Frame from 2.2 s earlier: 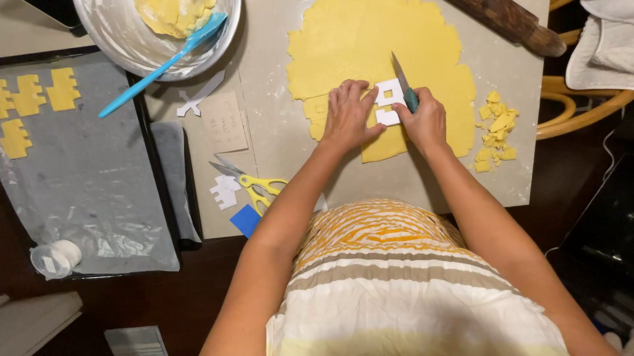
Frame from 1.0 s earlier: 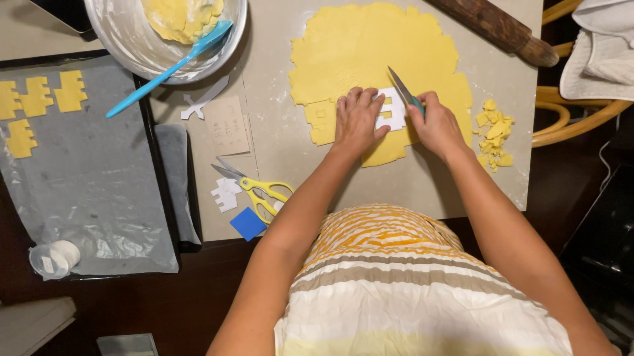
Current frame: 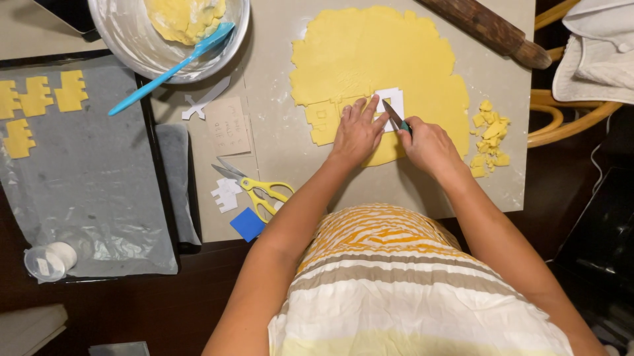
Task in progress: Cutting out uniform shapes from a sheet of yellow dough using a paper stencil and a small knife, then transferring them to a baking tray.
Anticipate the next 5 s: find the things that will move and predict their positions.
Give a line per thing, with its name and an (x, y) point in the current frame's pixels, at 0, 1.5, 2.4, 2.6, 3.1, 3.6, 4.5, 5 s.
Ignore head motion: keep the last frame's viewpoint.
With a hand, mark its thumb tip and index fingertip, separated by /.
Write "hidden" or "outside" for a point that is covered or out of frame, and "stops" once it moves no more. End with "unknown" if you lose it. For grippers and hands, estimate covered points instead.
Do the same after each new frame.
small knife with teal handle: (399, 122) (416, 101) stops
right hand: (402, 132)/(409, 124) (426, 106)/(421, 98) (428, 100)/(418, 96) (425, 101)/(417, 94) (427, 98)/(417, 93) (429, 107)/(428, 110) (430, 104)/(425, 98) (432, 101)/(422, 99)

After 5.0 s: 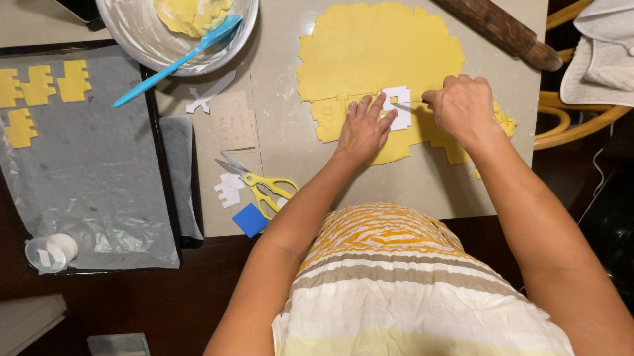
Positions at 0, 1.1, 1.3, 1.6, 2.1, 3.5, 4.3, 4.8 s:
small knife with teal handle: (422, 101) (422, 112) (422, 113) (428, 113) (420, 116) (410, 129) (429, 118) (413, 137)
right hand: (439, 102)/(428, 100) (428, 118)/(422, 108) (430, 119)/(425, 111) (445, 121)/(439, 120) (428, 122)/(423, 114) (418, 136)/(421, 143) (445, 123)/(439, 119) (413, 147)/(423, 149)

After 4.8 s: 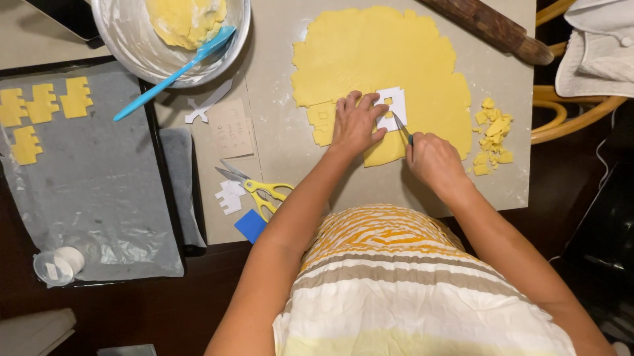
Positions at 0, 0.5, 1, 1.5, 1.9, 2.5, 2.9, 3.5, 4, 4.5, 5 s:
small knife with teal handle: (408, 136) (405, 135) (402, 134) (402, 132) (408, 134) (437, 191) (426, 181) (423, 205) stops
white paper stencil with square window: (392, 109) (393, 108) (393, 109) (393, 108) (394, 108) (393, 100) (400, 186) (525, 110) (518, 62) (381, 125) (216, 194)
left hand: (382, 133)/(385, 109) (382, 132)/(385, 109) (383, 132)/(385, 109) (382, 132)/(384, 110) (383, 132)/(385, 110) (381, 121)/(382, 113) (373, 194)/(380, 188) (307, 212)/(308, 203) (329, 162)/(326, 154) (357, 185)/(356, 181) (357, 212)/(358, 203)
right hand: (409, 146)/(419, 147) (405, 145)/(415, 149) (408, 147)/(410, 152) (406, 145)/(412, 150) (413, 144)/(420, 148) (441, 201)/(445, 187) (442, 186)/(430, 183) (528, 119)/(555, 102) (532, 66)/(546, 45) (399, 123)/(399, 107) (243, 187)/(243, 165)

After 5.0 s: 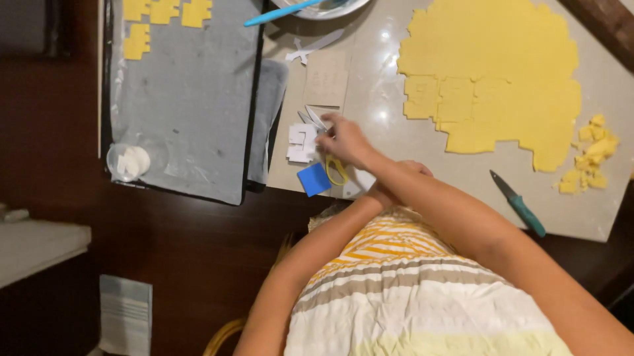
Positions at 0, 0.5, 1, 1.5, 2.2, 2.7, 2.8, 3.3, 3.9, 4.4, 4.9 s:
small knife with teal handle: (516, 202) (518, 185) (521, 189) (517, 178) (522, 172) stops
white plastic dough scraper: (363, 180) (363, 180) (363, 180) (363, 180) (355, 176) (379, 175) (393, 173) (441, 164) (440, 185) (432, 182) (443, 177)
blue square template: (314, 179) (314, 179) (314, 179) (308, 179) (307, 175) (300, 168) stops
left hand: (428, 189)/(428, 182) (486, 160)/(482, 160) (536, 173)/(541, 165) (320, 170)/(317, 160) (315, 185)/(300, 161) (350, 183)/(357, 159) (371, 181)/(381, 149) (413, 171)/(411, 164) (436, 161)/(446, 131) (406, 141)/(414, 112) (386, 152)/(395, 137)
right hand: (320, 139)/(324, 118) (517, 198)/(533, 187) (520, 201)/(530, 190) (513, 193)/(529, 174) (368, 187)/(372, 156) (393, 188)/(404, 173) (403, 183)/(411, 172) (453, 179)/(450, 177) (453, 194)/(449, 199) (449, 194)/(447, 201) (459, 185)/(459, 183)

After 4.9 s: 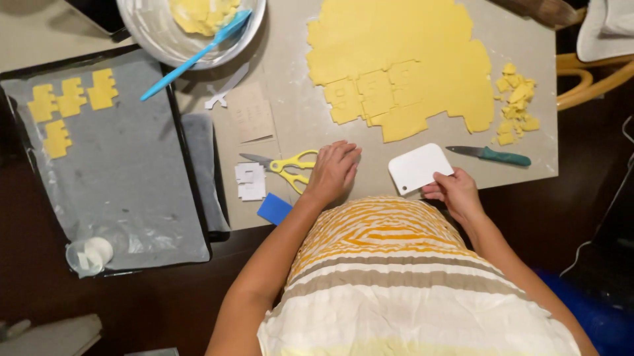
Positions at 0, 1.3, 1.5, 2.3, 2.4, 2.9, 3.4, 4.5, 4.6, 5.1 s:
white plastic dough scraper: (420, 168) (437, 166) (472, 172) (470, 166) (421, 164) (368, 141) (393, 161) (399, 166) (391, 162) (502, 153)
rectangular yellow dough offcut: (403, 123) (437, 141) (474, 145) (527, 102) stops
tiny yellow dough strip: hidden (380, 109) (380, 109) (380, 109) (380, 109) (366, 111) (366, 112) (387, 142) (391, 142) (436, 121)
left hand: (352, 166)/(357, 150) (428, 168)/(432, 149) (473, 150)/(454, 107) (424, 137)/(431, 126) (373, 140)/(375, 129) (362, 127)/(363, 109) (391, 140)/(387, 126) (381, 146)/(382, 135) (384, 147)/(388, 136) (502, 119)/(522, 102)
right hand: (438, 173)/(437, 170) (452, 161)/(446, 160) (495, 162)/(486, 159) (496, 168)/(491, 168) (443, 160)/(440, 165) (379, 133)/(380, 141) (411, 154)/(410, 160) (415, 161)/(418, 169) (407, 156)/(407, 161) (526, 151)/(518, 158)

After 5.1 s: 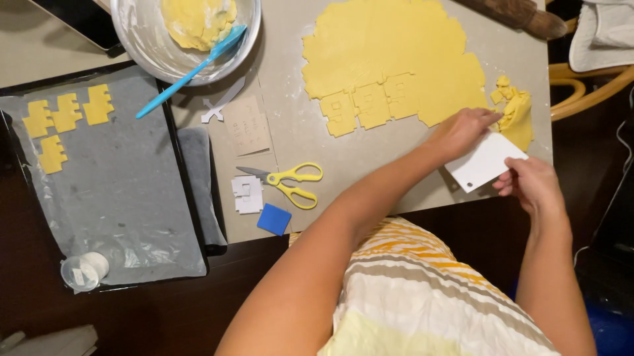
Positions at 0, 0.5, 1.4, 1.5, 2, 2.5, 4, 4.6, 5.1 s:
white plastic dough scraper: (485, 161) (371, 160) (395, 157) (401, 155) (423, 167) (465, 174) (345, 144) (343, 138) (341, 132)
tiny yellow dough strip: (423, 134) (475, 108) stops
left hand: (484, 129)/(501, 114) (356, 187)/(364, 178) (351, 159)/(350, 141) (353, 157)/(348, 134) (374, 146)/(383, 132) (431, 148)/(443, 125) (328, 163)/(334, 158) (328, 159)/(331, 157) (324, 150)/(329, 146)
right hand: (507, 158)/(501, 165) (396, 168)/(389, 172) (423, 154)/(422, 165) (430, 155)/(428, 166) (454, 172)/(452, 183) (489, 193)/(483, 201) (366, 152)/(365, 160) (366, 146)/(366, 155) (362, 139)/(360, 149)

